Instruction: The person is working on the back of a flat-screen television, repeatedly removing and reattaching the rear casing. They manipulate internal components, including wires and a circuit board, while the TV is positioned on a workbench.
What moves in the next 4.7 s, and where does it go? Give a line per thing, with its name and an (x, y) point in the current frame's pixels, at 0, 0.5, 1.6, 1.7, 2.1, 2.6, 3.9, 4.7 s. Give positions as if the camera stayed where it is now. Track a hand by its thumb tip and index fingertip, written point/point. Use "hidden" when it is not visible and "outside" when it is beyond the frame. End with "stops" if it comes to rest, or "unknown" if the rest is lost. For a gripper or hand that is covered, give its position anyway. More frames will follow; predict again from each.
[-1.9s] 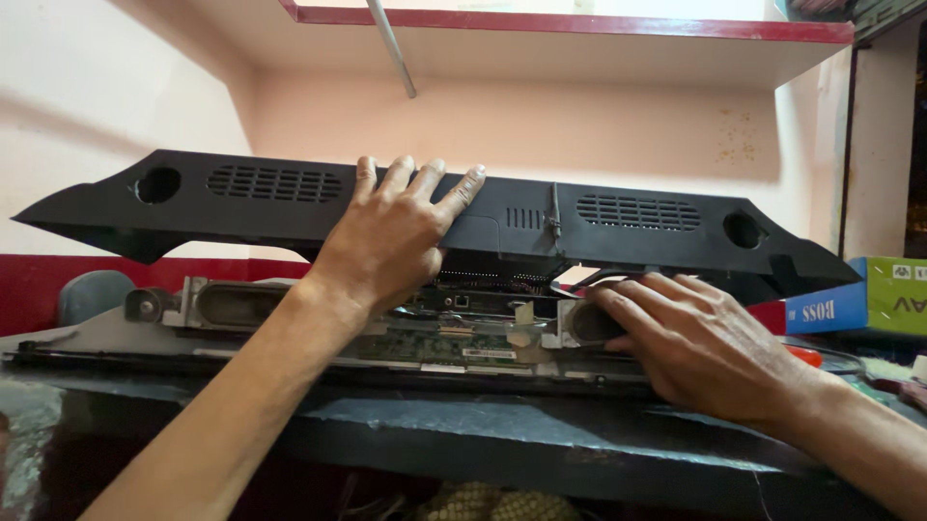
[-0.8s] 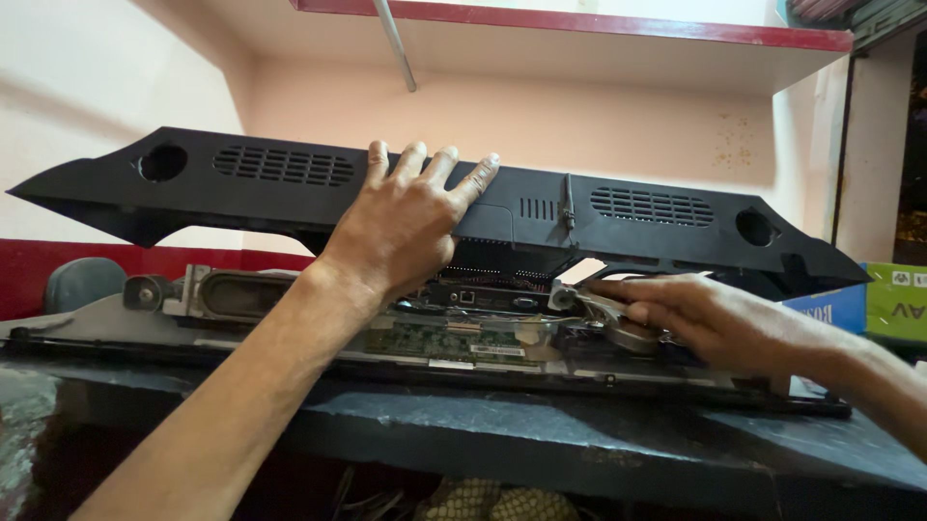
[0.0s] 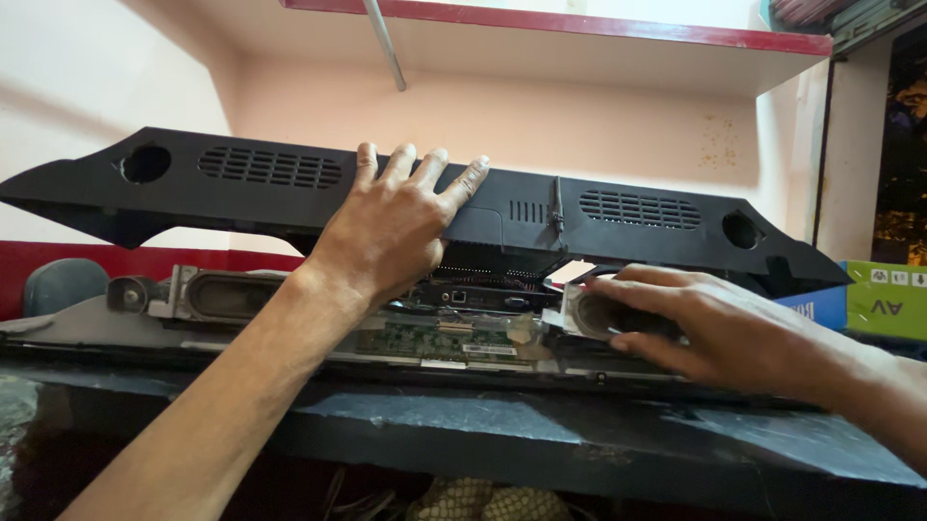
oval TV speaker: (616, 314) (633, 306) (634, 337) (634, 325) (658, 329) (653, 356) (614, 326) (626, 335)
left hand: (419, 225)/(480, 158) (422, 222)/(482, 157) (416, 220)/(482, 161) (419, 222)/(482, 162) (422, 228)/(483, 164) (417, 228)/(478, 167) (423, 240)/(480, 177) (414, 220)/(471, 170)
right hand: (612, 349)/(588, 282) (630, 343)/(621, 257) (651, 335)/(613, 304) (652, 328)/(611, 295) (651, 366)/(631, 293) (638, 375)/(634, 310) (649, 369)/(650, 322) (652, 360)/(667, 333)

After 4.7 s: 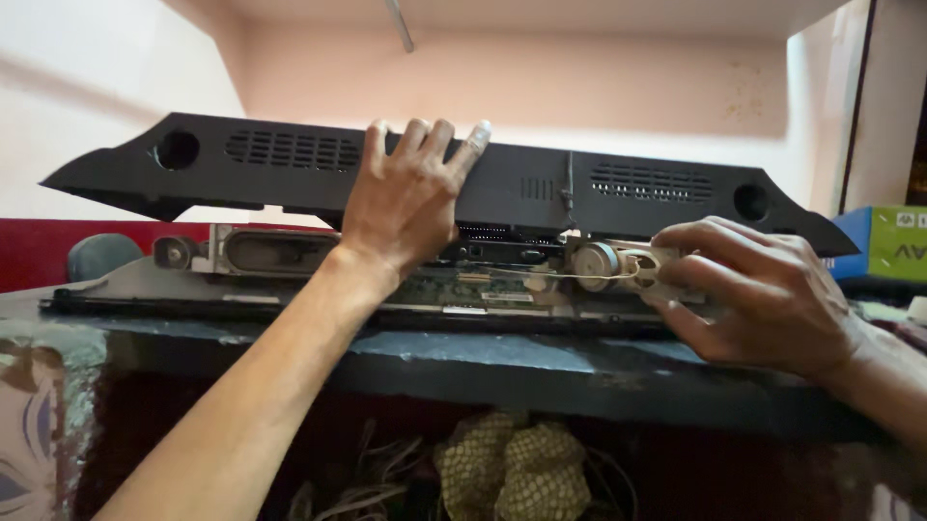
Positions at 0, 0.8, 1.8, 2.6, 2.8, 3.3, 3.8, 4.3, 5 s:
black plastic TV rear casing: (471, 188) (477, 246) (484, 188) (485, 220) (491, 224) (492, 209) stops
oval TV speaker: (630, 269) (622, 299) (666, 208) (666, 208) (666, 208) (666, 208) (666, 208) (666, 208) (705, 316)
oval TV speaker: (275, 252) (275, 252) (275, 252) (275, 252) (275, 252) (303, 303) (304, 361) (335, 258) (420, 157)
left hand: (427, 174)/(480, 122) (435, 220)/(475, 157) (448, 217)/(491, 162) (468, 261)/(491, 189) (469, 247)/(490, 177) (320, 273)/(317, 259) (322, 310)/(315, 288) (340, 202)/(321, 226) (420, 82)/(402, 148)
right hand: (656, 297)/(670, 271) (613, 365)/(656, 334) (689, 207)/(649, 166) (657, 255)/(635, 207) (666, 266)/(642, 219) (500, 332)/(511, 299) (402, 365)/(396, 378) (556, 246)/(574, 225) (695, 340)/(730, 319)

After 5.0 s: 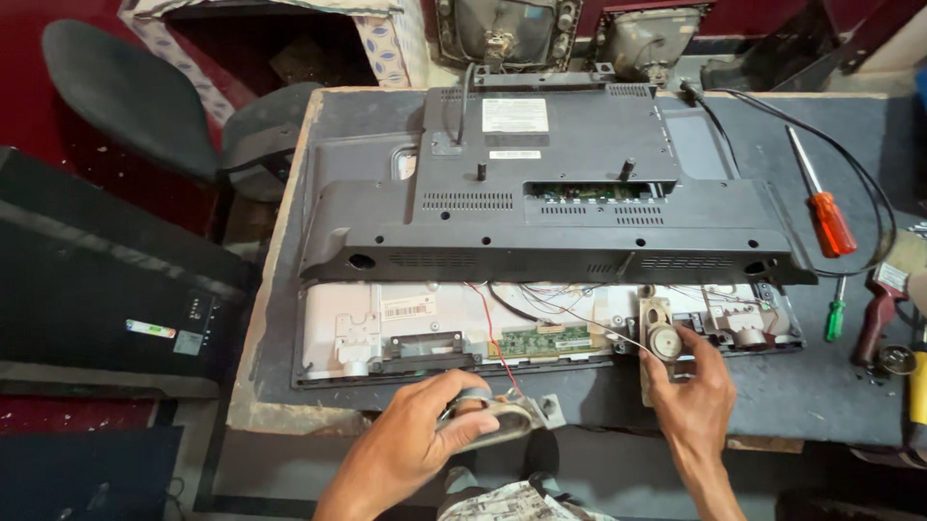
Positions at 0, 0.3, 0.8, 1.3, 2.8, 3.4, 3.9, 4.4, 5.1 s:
oval TV speaker: (659, 343) (645, 351) (551, 377) (449, 392) (410, 395) (424, 384) (420, 388) (416, 390) (401, 390)
oval TV speaker: (495, 421) (510, 433) (421, 367) (400, 365) (348, 338) (352, 340) (354, 341) (353, 344) (362, 356)
left hand: (494, 421)/(480, 394) (509, 435)/(494, 405) (411, 359)/(417, 346) (386, 356)/(394, 349) (332, 326)/(342, 326) (336, 325)/(349, 331) (336, 326)/(350, 331) (337, 329)/(350, 333) (342, 346)/(348, 347)
right hand: (646, 354)/(679, 331) (636, 364)/(661, 334) (560, 387)/(557, 374) (466, 389)/(452, 391) (424, 378)/(416, 378) (430, 375)/(425, 361) (425, 382)/(425, 367) (428, 383)/(426, 371) (418, 381)/(415, 365)

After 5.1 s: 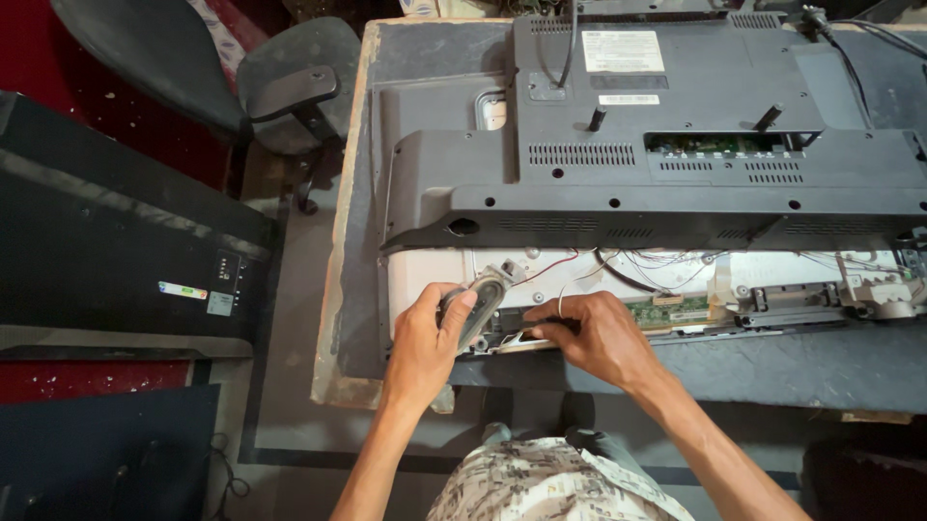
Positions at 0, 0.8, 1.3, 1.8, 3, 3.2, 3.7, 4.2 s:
oval TV speaker: (479, 305) (478, 315) (484, 318) (491, 272) (482, 290) stops
left hand: (469, 295)/(464, 296) (470, 309)/(457, 308) (479, 315)/(460, 313) (503, 283)/(479, 257) (486, 356)/(488, 344) (483, 360)/(486, 348) (481, 358)/(487, 343) (470, 361)/(482, 336)
right hand: (538, 332)/(530, 315) (535, 332)/(528, 315) (528, 332)/(529, 310) (535, 322)/(542, 304) (578, 313)/(576, 297) (614, 345)/(612, 328) (595, 344)/(595, 332) (590, 346)/(589, 335)

